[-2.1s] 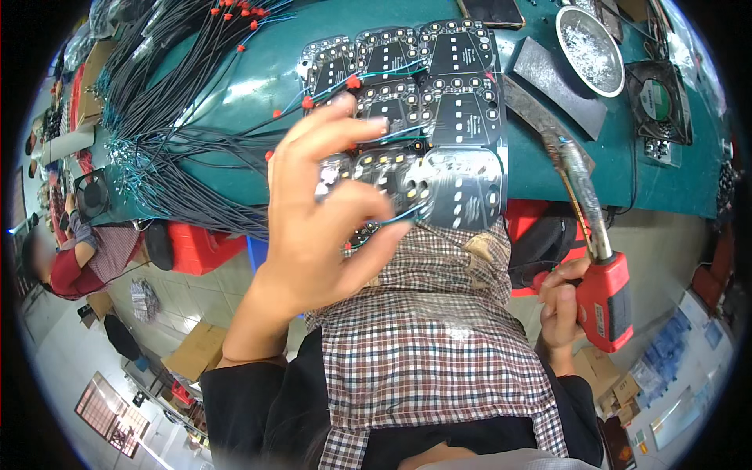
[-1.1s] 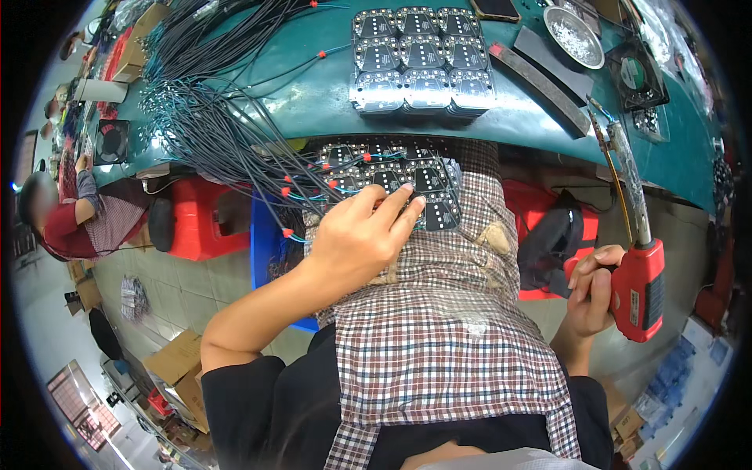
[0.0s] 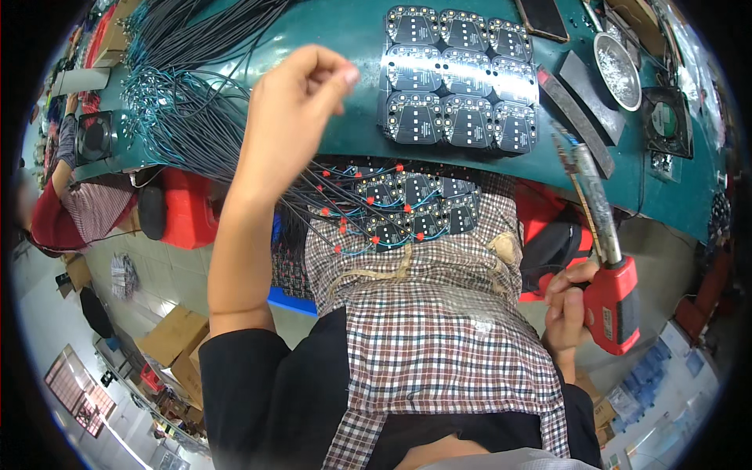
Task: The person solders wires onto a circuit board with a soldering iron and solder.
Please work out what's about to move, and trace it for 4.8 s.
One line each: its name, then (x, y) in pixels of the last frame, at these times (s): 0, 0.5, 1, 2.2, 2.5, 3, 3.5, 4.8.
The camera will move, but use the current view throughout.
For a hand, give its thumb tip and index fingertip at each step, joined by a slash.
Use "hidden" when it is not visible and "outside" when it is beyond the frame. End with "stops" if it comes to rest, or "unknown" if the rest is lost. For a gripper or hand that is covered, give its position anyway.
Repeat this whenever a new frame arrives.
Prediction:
red soldering gun: (611, 276) (527, 251) (528, 251) (528, 246) (542, 255) (533, 255) (565, 257) (584, 242)
black cable with red grommet: (320, 78) (344, 151) (351, 155) (354, 154) (355, 155) (353, 157) (335, 175) (335, 175)
left hand: (351, 73)/(344, 75) (384, 145)/(372, 151) (389, 149)/(377, 155) (391, 148)/(376, 155) (392, 148)/(376, 156) (393, 151)/(375, 161) (368, 113)/(355, 111) (363, 51)/(357, 50)
right hand: (571, 295)/(573, 274) (488, 283)/(496, 269) (492, 291)/(498, 273) (492, 287)/(497, 269) (496, 290)/(503, 273) (495, 293)/(501, 278) (515, 288)/(515, 282) (538, 273)/(536, 281)

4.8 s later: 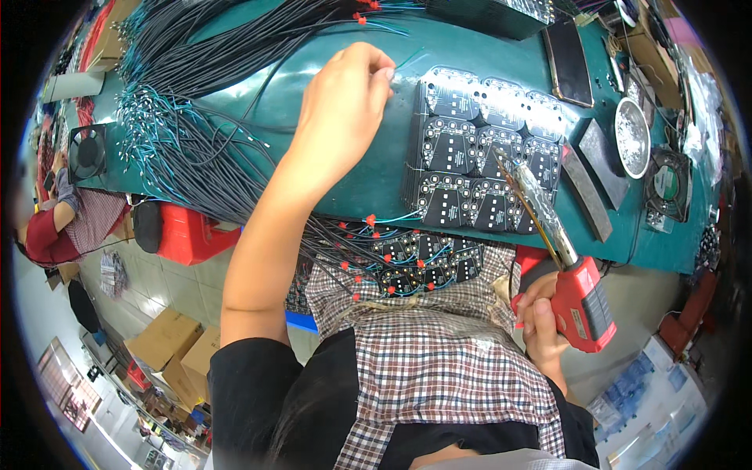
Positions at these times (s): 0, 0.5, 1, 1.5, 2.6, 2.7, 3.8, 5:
red soldering gun: (576, 276) (539, 269) (531, 265) (541, 270) (545, 272) (546, 272) (550, 231) (545, 227)
black cable with red grommet: (374, 78) (371, 160) (374, 166) (379, 169) (389, 172) (389, 172) (419, 172) (419, 172)
left hand: (391, 78)/(384, 74) (407, 155)/(391, 158) (407, 158)/(391, 165) (410, 161)/(396, 166) (408, 169)/(400, 167) (408, 170)/(400, 168) (419, 101)/(396, 103) (422, 103)/(402, 110)
right hand: (534, 300)/(531, 304) (496, 298)/(502, 289) (490, 297)/(497, 283) (494, 298)/(500, 287) (494, 304)/(500, 295) (497, 302)/(502, 295) (502, 268)/(507, 250) (491, 268)/(499, 249)

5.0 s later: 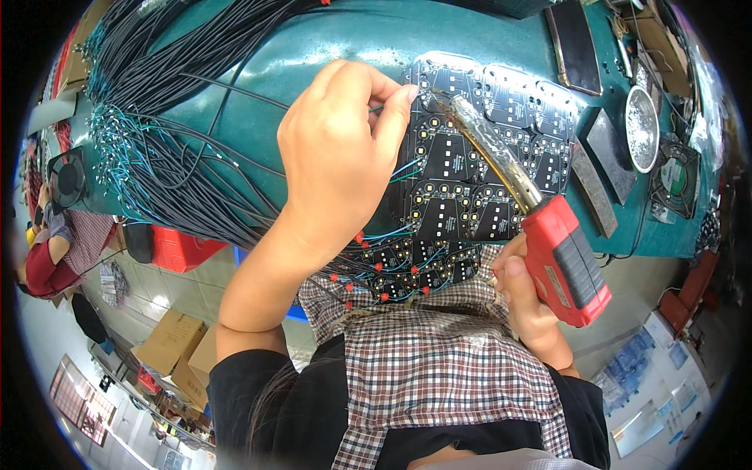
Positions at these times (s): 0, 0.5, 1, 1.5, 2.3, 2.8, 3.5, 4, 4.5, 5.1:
red soldering gun: (546, 223) (538, 214) (543, 220) (556, 227) (550, 229) (583, 238) (597, 240) (562, 231) (577, 238) (571, 243)
black cable with red grommet: (374, 110) (377, 111) (381, 112) (381, 111) (342, 116) (319, 120) stops
black cable with red grommet: hidden hidden hidden hidden hidden hidden (444, 103) (446, 111) (451, 113) (453, 118)
right hand: (490, 267)/(497, 247) (487, 262)/(496, 240) (489, 266)/(498, 246) (509, 262)/(506, 257) (503, 268)/(505, 262) (531, 268)/(526, 269) (549, 265)/(547, 253) (514, 267)/(522, 252) (529, 267)/(529, 260) (530, 276)/(535, 246)

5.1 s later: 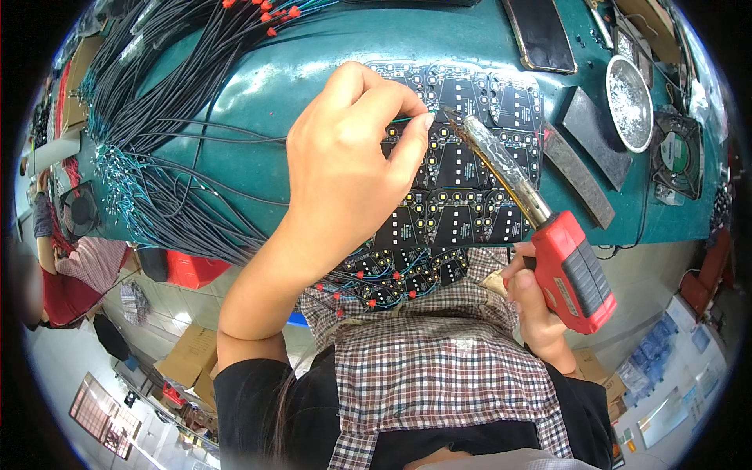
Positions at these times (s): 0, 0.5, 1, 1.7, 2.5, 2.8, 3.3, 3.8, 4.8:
red soldering gun: (556, 237) (550, 236) (570, 239) (591, 244) (553, 278) (545, 275) (535, 271) (543, 272) (547, 267)
black cable with red grommet: (390, 123) (392, 123) (399, 124) (367, 119) stops
black cable with red grommet: hidden hidden hidden (288, 11) (376, 194) (375, 192) (379, 194) stops
left hand: (417, 123)/(411, 119) (415, 121)/(403, 120) (413, 119)/(404, 117) (320, 1)/outside (417, 173)/(413, 155) (403, 168)/(400, 158) (412, 167)/(405, 162) (410, 170)/(406, 162) (405, 172)/(403, 165)
right hand: (512, 276)/(517, 243) (499, 278)/(505, 261) (523, 272)/(516, 269) (538, 277)/(546, 249) (505, 307)/(510, 295) (501, 307)/(506, 294) (492, 305)/(501, 289) (496, 304)/(504, 289) (500, 299)/(506, 286)

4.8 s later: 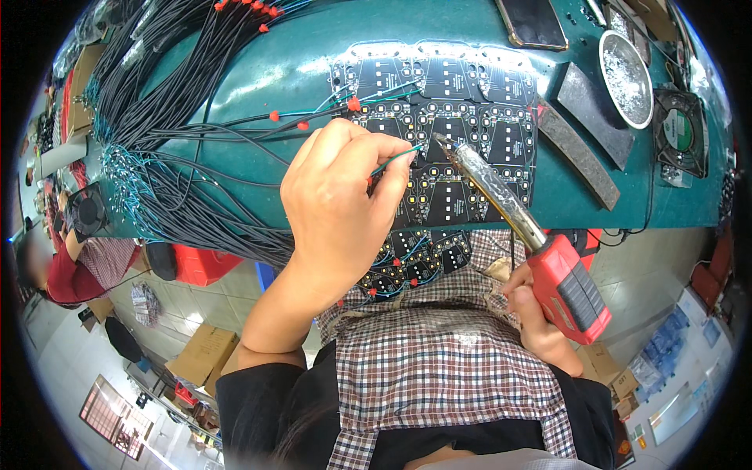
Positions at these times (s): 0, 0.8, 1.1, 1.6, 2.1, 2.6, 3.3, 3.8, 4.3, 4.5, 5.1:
red soldering gun: (551, 257) (542, 262) (538, 260) (562, 261) (576, 256) (578, 262) (535, 289) (534, 285) (546, 312) (544, 302) (535, 296)
black cable with red grommet: (372, 177) (384, 176) (389, 177) (395, 174) (366, 169) stops
black cable with red grommet: hidden hidden hidden hidden hidden (290, 111) (374, 213) (377, 212) (373, 211) (379, 213) (379, 213)
left hand: (399, 161)/(395, 154) (402, 160)/(397, 160) (405, 161)/(398, 160) (406, 160)/(398, 159) (280, 13)/(269, 7) (319, 85)/(308, 84) (398, 206)/(386, 215) (398, 208)/(385, 217) (399, 205)/(387, 213) (404, 209)/(392, 212) (402, 211)/(391, 213)
right hand: (503, 292)/(509, 278) (501, 299)/(506, 286) (498, 297)/(504, 282) (512, 294)/(513, 276) (533, 284)/(538, 279) (534, 289)/(534, 287) (502, 316)/(508, 304) (500, 316)/(506, 305) (520, 312)/(521, 309) (508, 322)/(516, 309) (502, 320)/(508, 309)

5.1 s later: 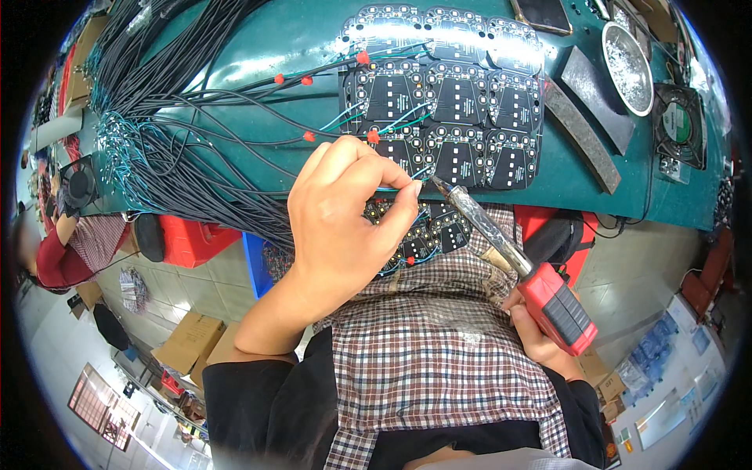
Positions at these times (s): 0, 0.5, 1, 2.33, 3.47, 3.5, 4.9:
red soldering gun: (538, 286) (568, 291) (715, 299) (587, 187) (599, 194) (598, 194) (623, 198)
black cable with red grommet: (381, 190) (384, 187) (355, 196) stops
left hand: (407, 188)/(396, 187) (406, 187)/(396, 186) (253, 6)/(247, 3) (458, 56)/(436, 57) (462, 63)/(450, 59) (460, 64)/(450, 60) outside
right hand: (503, 310)/(510, 298) (536, 300)/(547, 288) (719, 305)/(730, 289) (554, 223)/(556, 210) (564, 227)/(563, 209) (562, 228)/(561, 210) (582, 230)/(586, 205)

